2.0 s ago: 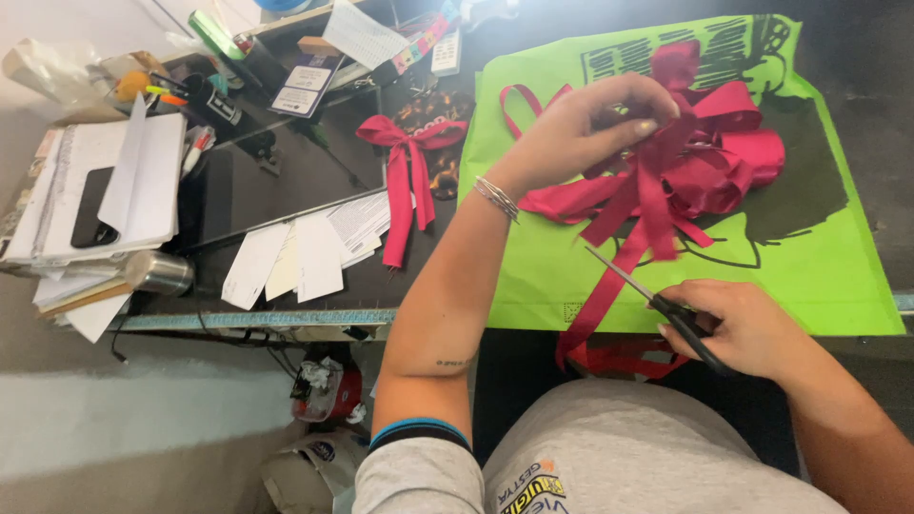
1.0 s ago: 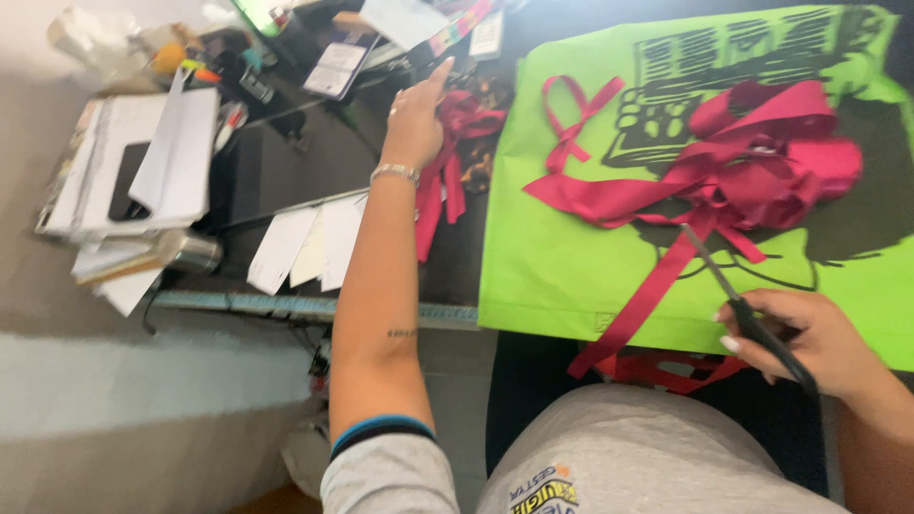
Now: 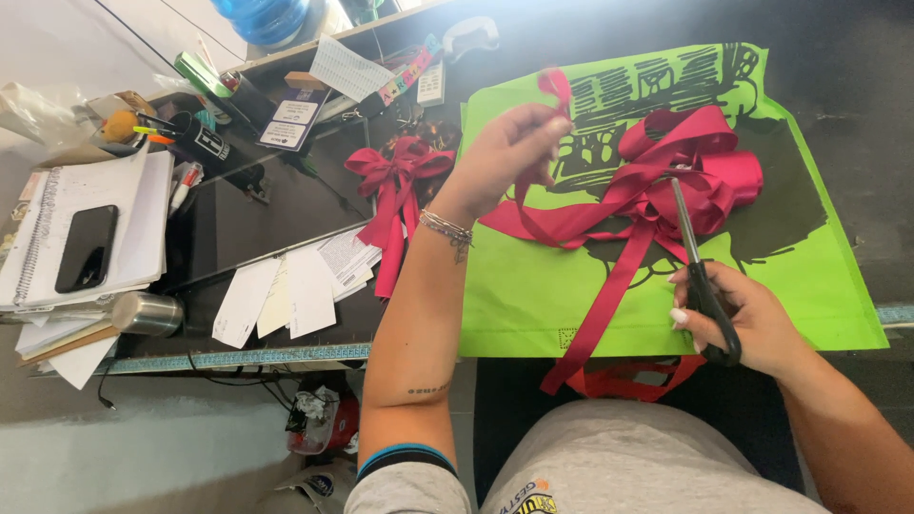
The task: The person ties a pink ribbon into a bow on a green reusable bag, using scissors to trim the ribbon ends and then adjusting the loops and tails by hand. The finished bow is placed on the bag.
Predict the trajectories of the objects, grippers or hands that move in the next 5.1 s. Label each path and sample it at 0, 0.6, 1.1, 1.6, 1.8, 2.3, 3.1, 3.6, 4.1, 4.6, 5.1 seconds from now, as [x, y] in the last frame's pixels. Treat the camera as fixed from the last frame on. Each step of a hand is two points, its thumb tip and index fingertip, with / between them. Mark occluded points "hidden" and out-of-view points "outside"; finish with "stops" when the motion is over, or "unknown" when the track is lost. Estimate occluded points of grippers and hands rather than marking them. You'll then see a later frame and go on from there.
black-handled scissors: [698, 274] [665, 250] stops
narrow pink ribbon strip: [553, 121] [573, 161] [608, 130] [793, 96] [769, 76] [631, 126] [565, 135] [582, 133] [598, 141] [601, 141] [644, 119]
left hand: [565, 125]/[569, 132] [584, 159]/[590, 169] [577, 166]/[580, 147] [506, 252]/[534, 228] [534, 175]/[536, 161] [626, 173]/[638, 178] [583, 157]/[583, 95] [602, 175]/[585, 100] [617, 181]/[609, 110] [616, 195]/[600, 103] [606, 182]/[603, 123]
right hand: [680, 318]/[672, 285] [707, 263]/[677, 221] [670, 107]/[659, 124] [857, 33]/[829, 35] [795, 39]/[782, 48] [667, 104]/[663, 96] [600, 186]/[583, 168] [597, 194]/[580, 157] [596, 182]/[593, 170] [598, 185]/[602, 171] [668, 114]/[658, 110]

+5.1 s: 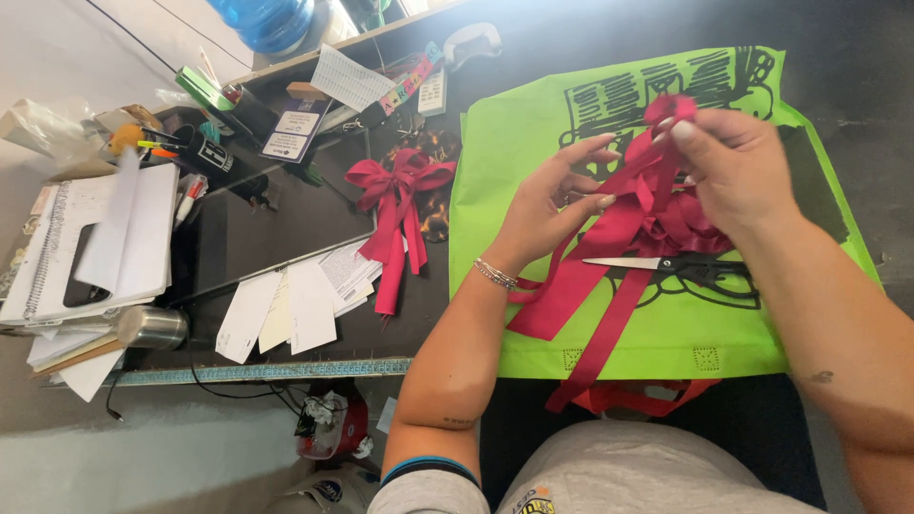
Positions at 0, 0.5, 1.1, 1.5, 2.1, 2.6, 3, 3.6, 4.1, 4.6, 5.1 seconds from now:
narrow pink ribbon strip: [650, 143] [618, 154] [604, 189] [608, 177] [608, 181] [601, 178] [603, 168] [620, 155] [597, 180] [608, 176] [606, 171]
left hand: [612, 200]/[608, 139] [606, 209]/[603, 206] [580, 174]/[590, 180] [621, 194]/[610, 164] [600, 187]/[605, 175] [587, 178]/[605, 172] [590, 170]/[612, 168] [570, 164]/[572, 186] [618, 185]/[609, 159] [608, 183]/[609, 184] [605, 180]/[610, 182]
right hand: [678, 128]/[668, 124] [649, 156]/[645, 155] [612, 198]/[609, 191] [616, 184]/[620, 174] [614, 184]/[615, 180] [614, 180]/[611, 172] [616, 176]/[618, 162] [660, 135]/[654, 146] [625, 165]/[625, 171] [648, 145]/[629, 153] [665, 132]/[646, 146]

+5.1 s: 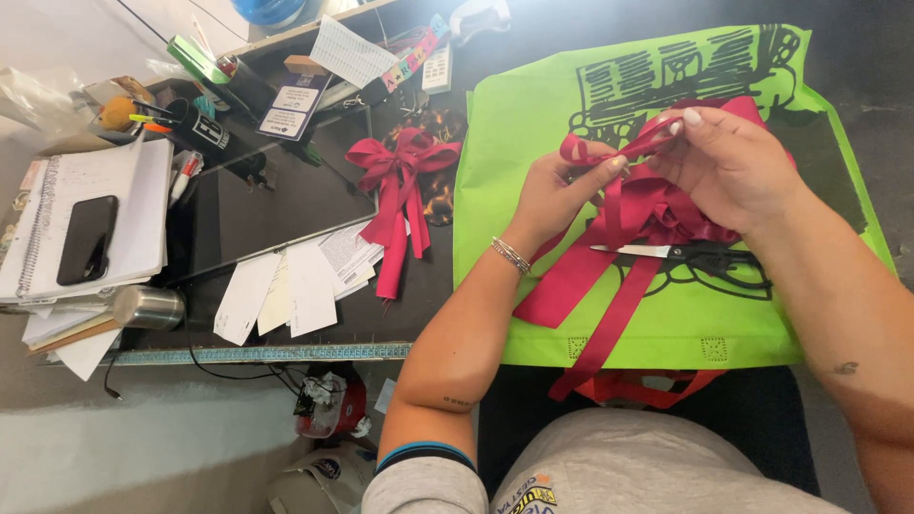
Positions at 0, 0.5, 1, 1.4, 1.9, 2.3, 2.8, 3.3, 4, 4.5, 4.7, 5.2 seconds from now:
narrow pink ribbon strip: [621, 154] [621, 159] [622, 161] [626, 144] [586, 131] [562, 130] [544, 124] [593, 156] [565, 144] [542, 151] [597, 92] [647, 140]
left hand: [620, 164]/[624, 166] [618, 170]/[625, 171] [621, 170]/[627, 183] [579, 133]/[605, 143] [592, 147]/[591, 113] [564, 133]/[556, 127] [552, 129]/[541, 102] [617, 152]/[608, 116] [568, 137]/[553, 105] [546, 127]/[510, 82] [535, 123]/[513, 85] [645, 181]/[648, 126]
right hand: [685, 115]/[664, 129] [672, 126]/[670, 129] [677, 122]/[671, 126] [695, 114]/[703, 92] [636, 183]/[625, 99] [625, 200]/[627, 105] [616, 183]/[603, 168] [587, 227]/[593, 149] [604, 295]/[612, 273] [650, 208]/[635, 213] [815, 30]/[768, 59] [693, 126]/[657, 145]

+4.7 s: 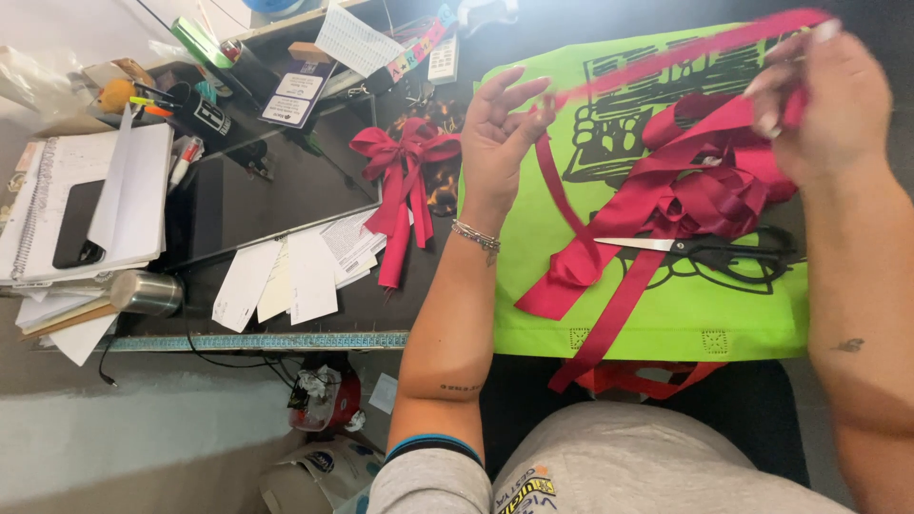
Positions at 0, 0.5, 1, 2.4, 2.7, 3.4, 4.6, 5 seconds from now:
narrow pink ribbon strip: [607, 83] [656, 132] [605, 130] [618, 139] [622, 134] [616, 139] [612, 169] [621, 160]
left hand: [545, 112]/[524, 73] [654, 172]/[657, 118] [594, 136]/[613, 113] [615, 144]/[647, 105] [633, 165]/[634, 99] [626, 170]/[617, 102] [596, 145]/[614, 148] [612, 139]/[618, 116]
right hand: [826, 25]/[778, 54] [702, 118]/[665, 137] [629, 196]/[611, 149] [616, 168]/[621, 161] [628, 155]/[624, 149] [630, 161]/[620, 157] [626, 182]/[624, 174] [630, 160]/[628, 153]

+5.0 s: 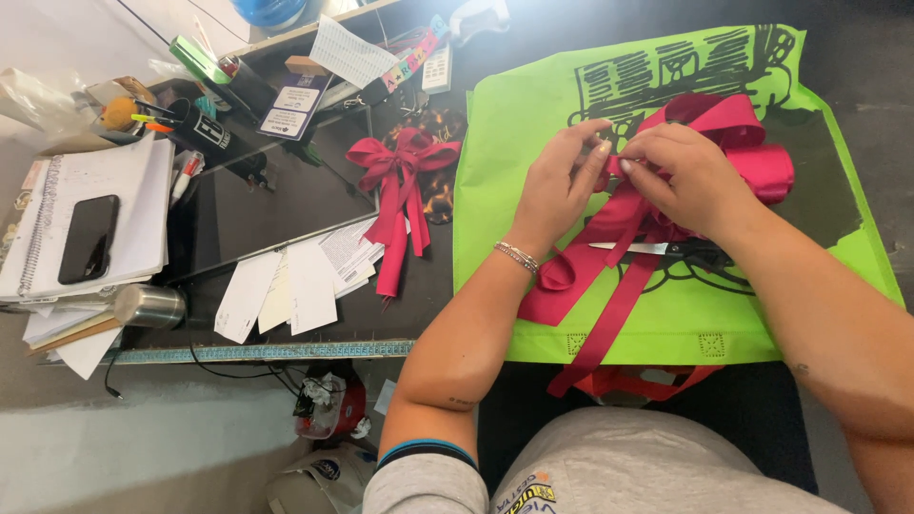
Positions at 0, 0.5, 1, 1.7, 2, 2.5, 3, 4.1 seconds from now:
narrow pink ribbon strip: [614, 167] [610, 161] [612, 161] [621, 161] [620, 148] [624, 146] [617, 147] [626, 159]
left hand: [604, 147]/[609, 124] [621, 163]/[606, 131] [600, 152]/[606, 135] [610, 156]/[599, 127] [599, 152]/[591, 138] [584, 156]/[577, 149] [618, 159]/[616, 150] [631, 174]/[624, 165]
right hand: [624, 166]/[622, 160] [628, 160]/[629, 157] [625, 156]/[628, 156] [625, 156]/[625, 151] [650, 132]/[648, 128] [667, 112]/[656, 127] [618, 175]/[622, 139] [640, 148]/[639, 145]

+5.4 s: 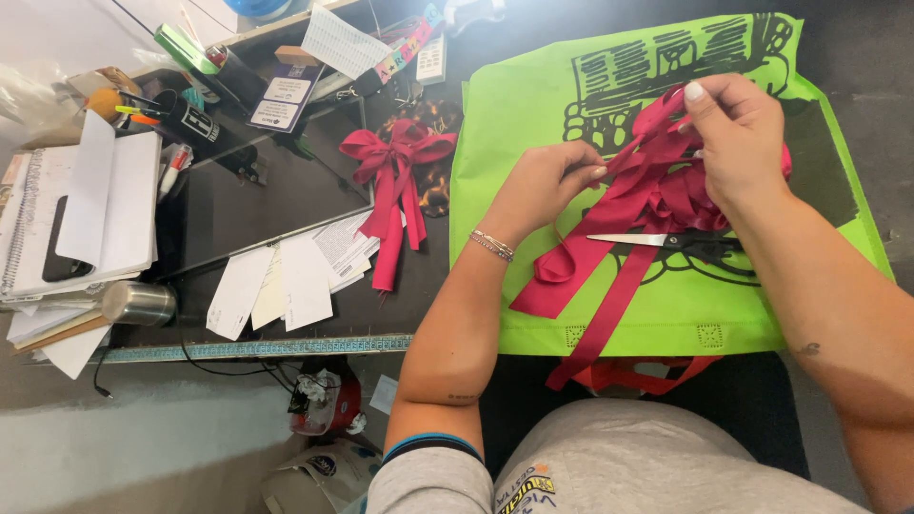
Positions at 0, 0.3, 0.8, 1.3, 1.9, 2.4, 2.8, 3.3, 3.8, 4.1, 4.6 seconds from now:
narrow pink ribbon strip: [637, 143] [634, 149] [630, 157] [631, 153] [616, 146] [610, 141] [610, 150] [614, 158] [603, 159] [606, 151] [556, 143]
left hand: [603, 168]/[598, 177] [625, 170]/[621, 135] [630, 174]/[623, 168] [630, 168]/[619, 183] [610, 159]/[607, 120] [588, 131]/[589, 115] [603, 155]/[603, 112] [605, 158]/[592, 120] [586, 134]/[589, 113] [595, 148]/[592, 121] [532, 109]/[522, 84]
right hand: [691, 87]/[689, 97] [641, 126]/[645, 135] [637, 136]/[630, 139] [648, 125]/[639, 126] [608, 201]/[606, 170] [624, 171]/[615, 195] [605, 185]/[620, 210] [611, 186]/[635, 217] [617, 180]/[592, 180] [613, 188]/[635, 214] [616, 230]/[596, 227]

